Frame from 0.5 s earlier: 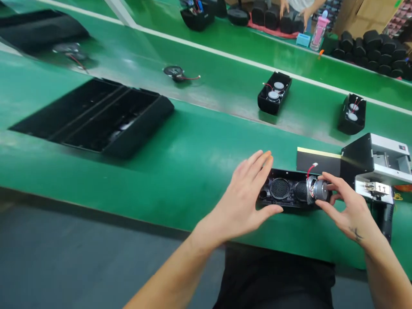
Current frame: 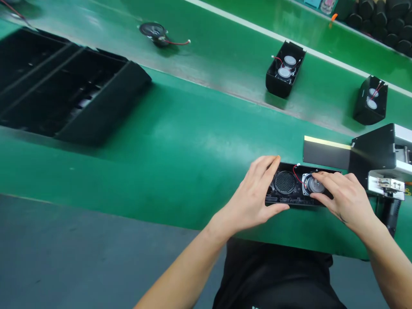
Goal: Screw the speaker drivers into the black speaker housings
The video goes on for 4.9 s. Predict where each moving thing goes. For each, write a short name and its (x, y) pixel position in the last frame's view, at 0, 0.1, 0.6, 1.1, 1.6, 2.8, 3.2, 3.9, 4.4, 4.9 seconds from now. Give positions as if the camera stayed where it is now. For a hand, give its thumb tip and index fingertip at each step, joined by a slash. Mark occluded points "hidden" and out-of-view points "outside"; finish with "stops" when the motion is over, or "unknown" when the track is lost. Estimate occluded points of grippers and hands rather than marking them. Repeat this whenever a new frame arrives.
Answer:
silver speaker driver with red wire: (313, 185) (313, 185) (315, 187) (314, 187) (311, 186) (311, 182) (304, 186) stops
silver speaker driver with red wire: (154, 33) (154, 33) (154, 33) (154, 33) (154, 33) (154, 33) (154, 33) (222, 69) (211, 163) (213, 157)
left hand: (289, 205)/(283, 156) (289, 205)/(283, 156) (290, 204)/(283, 155) (290, 203)/(284, 156) (290, 193)/(287, 168) (323, 187)/(317, 189) (271, 104)/(274, 95) (220, 66)/(214, 64) (215, 145)/(211, 152) (220, 164)/(215, 150)
right hand: (314, 191)/(314, 177) (312, 191)/(313, 177) (313, 191)/(313, 178) (313, 191)/(313, 178) (311, 193)/(313, 175) (327, 201)/(318, 198) (322, 203)/(314, 199) unknown

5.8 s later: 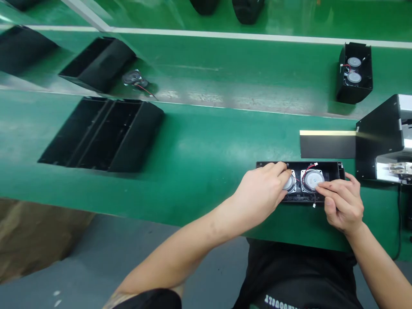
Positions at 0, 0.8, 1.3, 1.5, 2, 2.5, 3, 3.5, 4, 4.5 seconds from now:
silver speaker driver with red wire: (288, 181) (287, 182) (288, 181) (286, 179) (303, 186) stops
black speaker housing: (301, 182) (301, 182) (301, 182) (301, 182) (301, 182) (302, 183) (315, 188) (315, 188) (317, 189) (312, 189)
left hand: (284, 189)/(289, 176) (283, 190)/(289, 175) (282, 189)/(290, 174) (289, 189)/(291, 174) (301, 199)/(313, 181) (303, 197)/(316, 184) (316, 203)/(330, 189) (319, 206)/(332, 190) stops
right hand: (328, 195)/(317, 192) (328, 195)/(317, 192) (327, 196)/(316, 191) outside unknown

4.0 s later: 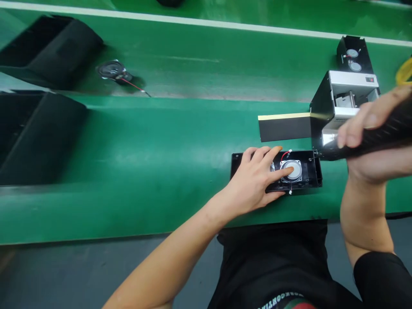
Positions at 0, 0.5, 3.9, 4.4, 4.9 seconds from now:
black electric screwdriver with yellow cord: (397, 98) (364, 85) hidden hidden hidden
black speaker housing: (51, 52) (51, 52) (111, 53) (73, 135) (80, 134)
left hand: (281, 190)/(291, 170) (281, 187)/(290, 170) (141, 83)/(124, 74) (98, 163)/(102, 160) (212, 174)/(222, 161)

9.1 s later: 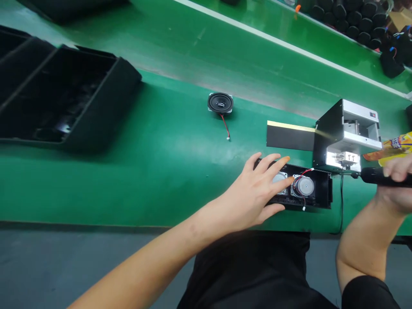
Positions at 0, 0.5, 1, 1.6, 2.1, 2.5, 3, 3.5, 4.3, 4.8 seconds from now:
black electric screwdriver with yellow cord: hidden hidden (332, 156) (330, 156) (328, 155) (332, 153) outside outside outside outside
left hand: (282, 206)/(293, 180) (285, 216)/(299, 188) (287, 212)/(303, 185) (288, 207)/(304, 184) (287, 204)/(303, 185) (286, 205)/(303, 185) (281, 204)/(298, 187) (281, 203)/(296, 187) (280, 204)/(296, 187) (277, 188)/(285, 173)

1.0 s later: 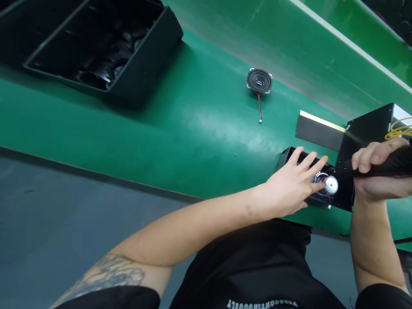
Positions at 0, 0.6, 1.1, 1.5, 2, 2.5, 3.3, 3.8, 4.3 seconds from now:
black electric screwdriver with yellow cord: (389, 163) (379, 162) (383, 161) (395, 160) outside outside outside outside outside
left hand: (305, 205)/(326, 183) (308, 200)/(328, 182) (307, 197)/(327, 183) (305, 198)/(326, 183) (300, 196)/(320, 184) (300, 195)/(319, 183) (300, 196)/(319, 184) (304, 180)/(313, 167) (295, 183)/(304, 169)
right hand: outside/(382, 165) outside/(375, 160) outside/(356, 168) (408, 171)/(353, 163) outside outside outside outside unknown

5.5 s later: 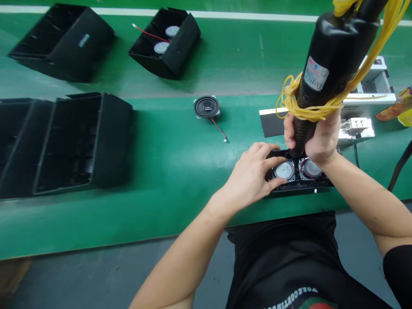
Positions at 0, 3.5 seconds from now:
black electric screwdriver with yellow cord: (325, 77) outside
left hand: (284, 179)/(286, 161) (213, 190)/(190, 163)

